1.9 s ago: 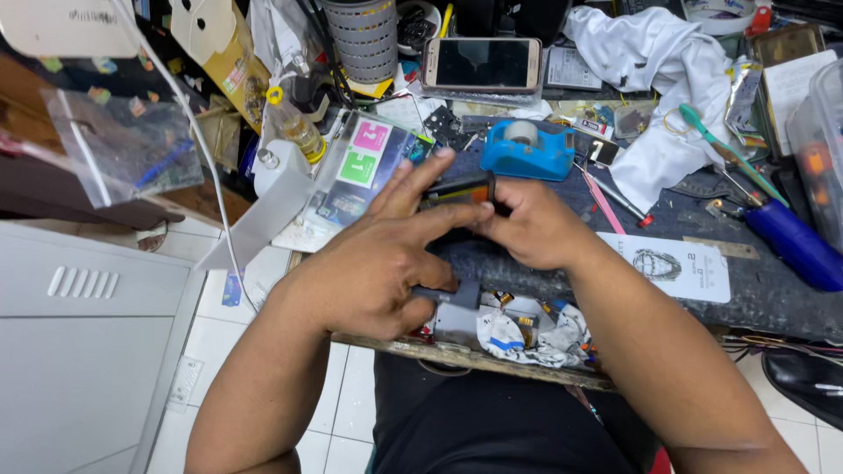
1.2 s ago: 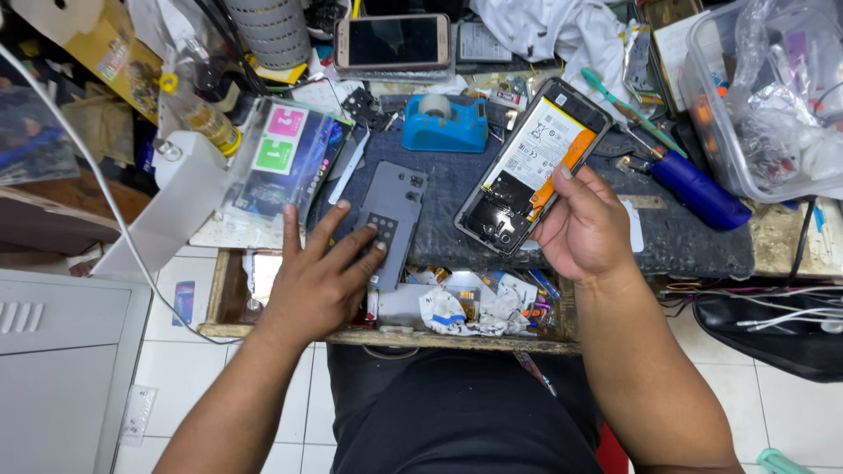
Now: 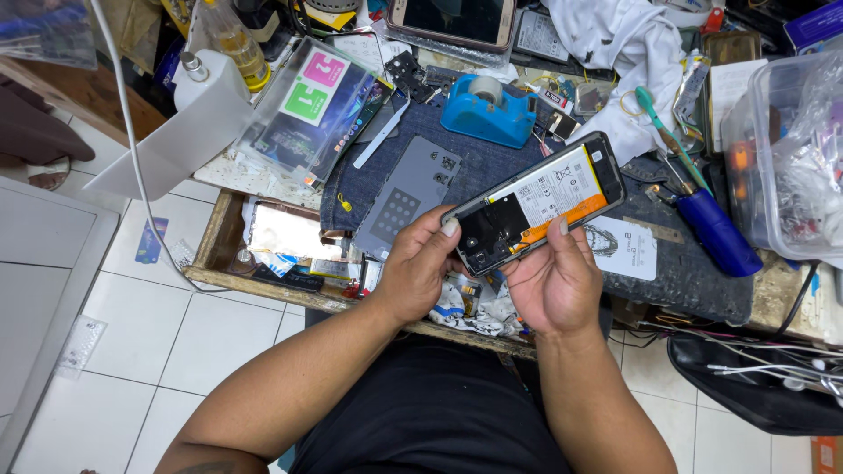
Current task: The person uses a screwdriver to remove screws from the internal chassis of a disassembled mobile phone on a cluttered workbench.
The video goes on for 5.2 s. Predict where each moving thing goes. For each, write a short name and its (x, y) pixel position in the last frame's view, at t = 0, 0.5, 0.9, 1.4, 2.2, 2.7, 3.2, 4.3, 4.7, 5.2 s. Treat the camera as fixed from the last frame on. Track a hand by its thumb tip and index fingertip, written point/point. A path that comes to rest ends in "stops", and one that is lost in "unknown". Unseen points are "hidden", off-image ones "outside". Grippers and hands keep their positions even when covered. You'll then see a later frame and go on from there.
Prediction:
opened phone with exposed battery: (535, 203) (517, 212) (511, 220) (513, 226) (504, 219) (500, 218) (471, 217) (437, 224) (413, 219) (429, 209)
blue-handled electric screwdriver: (717, 232) (717, 232) (717, 232) (717, 232) (717, 232) (717, 232) (717, 232) (713, 201) (698, 207) (730, 270)
left hand: (452, 225)/(478, 217) (465, 222)/(488, 216) (467, 225)/(494, 224) (470, 231)/(491, 229) (467, 232)/(488, 214) (467, 232)/(486, 220) (437, 231)/(450, 221) (357, 197)/(468, 170) (327, 180)/(447, 154) (351, 178)/(465, 151)
right hand: (562, 223)/(543, 190) (546, 235)/(529, 212) (543, 255)/(544, 259) (497, 274)/(504, 270) (513, 280)/(543, 249) (525, 249)/(534, 253) (531, 283)/(535, 283) (699, 219)/(746, 180) (677, 217)/(717, 209) (705, 278)/(745, 268)

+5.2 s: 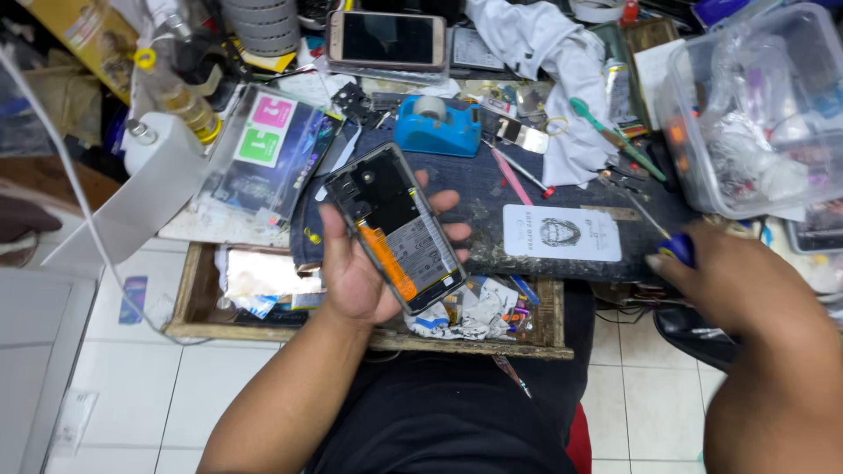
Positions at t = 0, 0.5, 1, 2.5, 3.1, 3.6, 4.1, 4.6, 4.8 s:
opened phone with exposed battery: (394, 228) (413, 208) (420, 202) (425, 203) (428, 208) (429, 209) (433, 205) (447, 202) (447, 200)
blue-handled electric screwdriver: (680, 249) (541, 349) (532, 329) (521, 319) (511, 288) (511, 283) (539, 322) (538, 314) (534, 313)
left hand: (316, 208)/(421, 171) (346, 187)/(436, 162) (361, 175)/(444, 165) (367, 175)/(449, 168) (372, 176)/(451, 169) (371, 176)/(454, 170) (383, 175)/(456, 174) (408, 162)/(467, 177) (409, 160)/(470, 178)
right hand: (658, 259)/(692, 246) (533, 360)/(530, 326) (518, 336)/(528, 303) (507, 327)/(517, 292) (497, 293)/(509, 260) (497, 289)/(509, 255) (527, 334)/(531, 296) (527, 321)/(536, 285) (523, 324)/(531, 283)

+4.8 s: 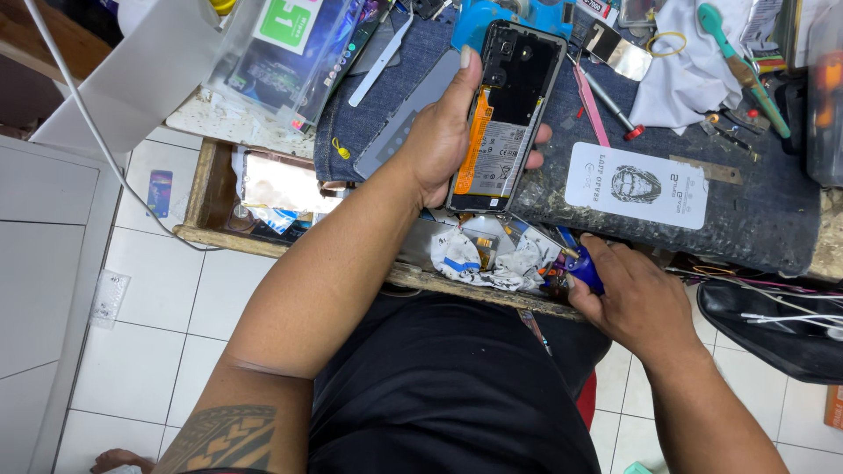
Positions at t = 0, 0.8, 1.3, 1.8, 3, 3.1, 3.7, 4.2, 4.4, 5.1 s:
opened phone with exposed battery: (506, 117) (508, 126) (505, 138) (509, 138) (509, 135) (507, 133) (513, 133) (510, 130) (510, 127) (500, 102)
blue-handled electric screwdriver: (584, 269) (590, 260) (581, 251) (577, 257) (556, 268) (551, 268) (535, 259) (520, 252) (517, 253) (509, 259)
left hand: (463, 52)/(540, 88) (483, 48)/(546, 108) (487, 64)/(551, 128) (491, 59)/(553, 123) (488, 63)/(553, 120) (484, 59)/(552, 120) (487, 56)/(557, 116) (483, 54)/(555, 115) (481, 49)/(554, 111) (445, 30)/(544, 60)
right hand: (570, 280)/(589, 235) (586, 277)/(598, 230) (580, 269)/(584, 220) (572, 277)/(578, 227) (546, 283)/(556, 234) (542, 282)/(549, 233) (522, 273)/(533, 225) (509, 266)/(518, 220) (504, 266)/(514, 219) (495, 273)/(502, 227)

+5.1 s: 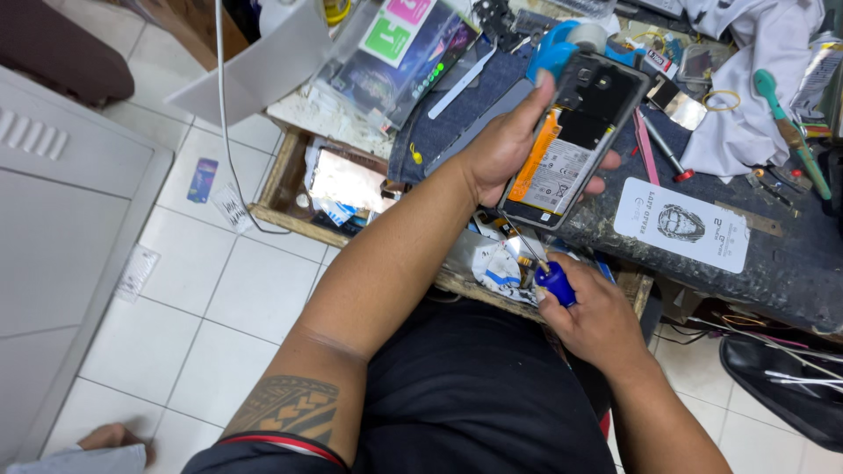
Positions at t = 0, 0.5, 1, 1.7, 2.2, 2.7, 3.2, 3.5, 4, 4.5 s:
opened phone with exposed battery: (573, 141) (560, 130) (592, 174) (546, 191) stops
blue-handled electric screwdriver: (555, 283) (578, 305) (669, 340) (624, 358) (648, 343) (674, 326) (662, 338) (639, 312) (620, 304) (630, 297)
left hand: (539, 75)/(615, 112) (530, 77)/(581, 92) (559, 157)/(569, 157) (547, 318)/(551, 306) (462, 338)/(457, 315) outside (299, 190)/(271, 158) (497, 224)/(530, 144) stops
right hand: (539, 294)/(551, 253) (560, 318)/(574, 272) (650, 343)/(671, 306) (605, 374)/(619, 322) (576, 323)/(577, 274) (639, 336)/(661, 280) (647, 351)/(666, 309) (628, 324)/(643, 287) (609, 318)/(624, 275) (619, 313)/(635, 271)

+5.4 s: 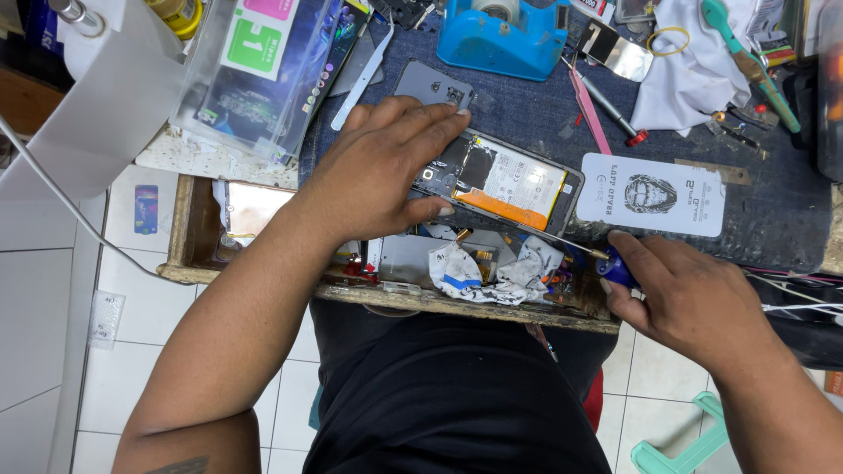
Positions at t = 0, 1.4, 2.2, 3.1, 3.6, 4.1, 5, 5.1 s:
blue-handled electric screwdriver: (616, 269) (620, 267) (603, 268) (601, 266) (597, 264) (599, 266) (590, 264) (590, 263)
right hand: (608, 288)/(620, 234) (612, 289)/(619, 232) (597, 291)/(601, 232) (597, 294)/(598, 233) (593, 291)/(595, 231) (593, 293)/(596, 232) (584, 287)/(587, 228) (585, 287)/(587, 228)

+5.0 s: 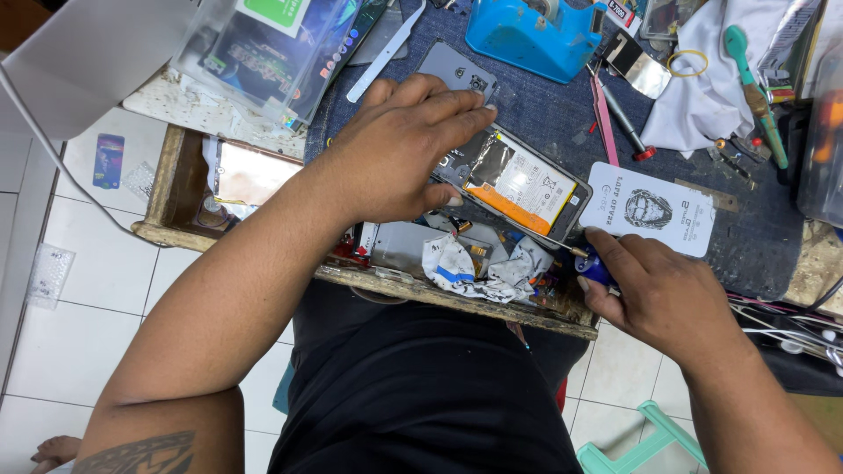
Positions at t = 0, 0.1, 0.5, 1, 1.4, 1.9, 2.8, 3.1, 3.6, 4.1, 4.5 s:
blue-handled electric screwdriver: (593, 266) (593, 265) (599, 275) (573, 343) (553, 362) (549, 364) (585, 263) (581, 261) (579, 267) (627, 227) (674, 302)
left hand: (446, 204)/(488, 113) (448, 203)/(488, 115) (476, 230)/(512, 186) (448, 337)/(459, 320) (428, 358)/(442, 334) (421, 353)/(430, 327) (428, 295)/(414, 290) (447, 268)/(429, 263) (438, 260)/(428, 255) (409, 238)/(411, 219) (476, 203)/(540, 122)
right hand: (585, 288)/(594, 231) (585, 288)/(594, 231) (588, 296)/(598, 238) (565, 365)/(563, 299) (553, 388)/(542, 316) (544, 389)/(539, 317) (568, 282)/(593, 232) (566, 279)/(588, 223) (564, 290)/(579, 230) (616, 258)/(630, 198) (651, 310)/(681, 261)

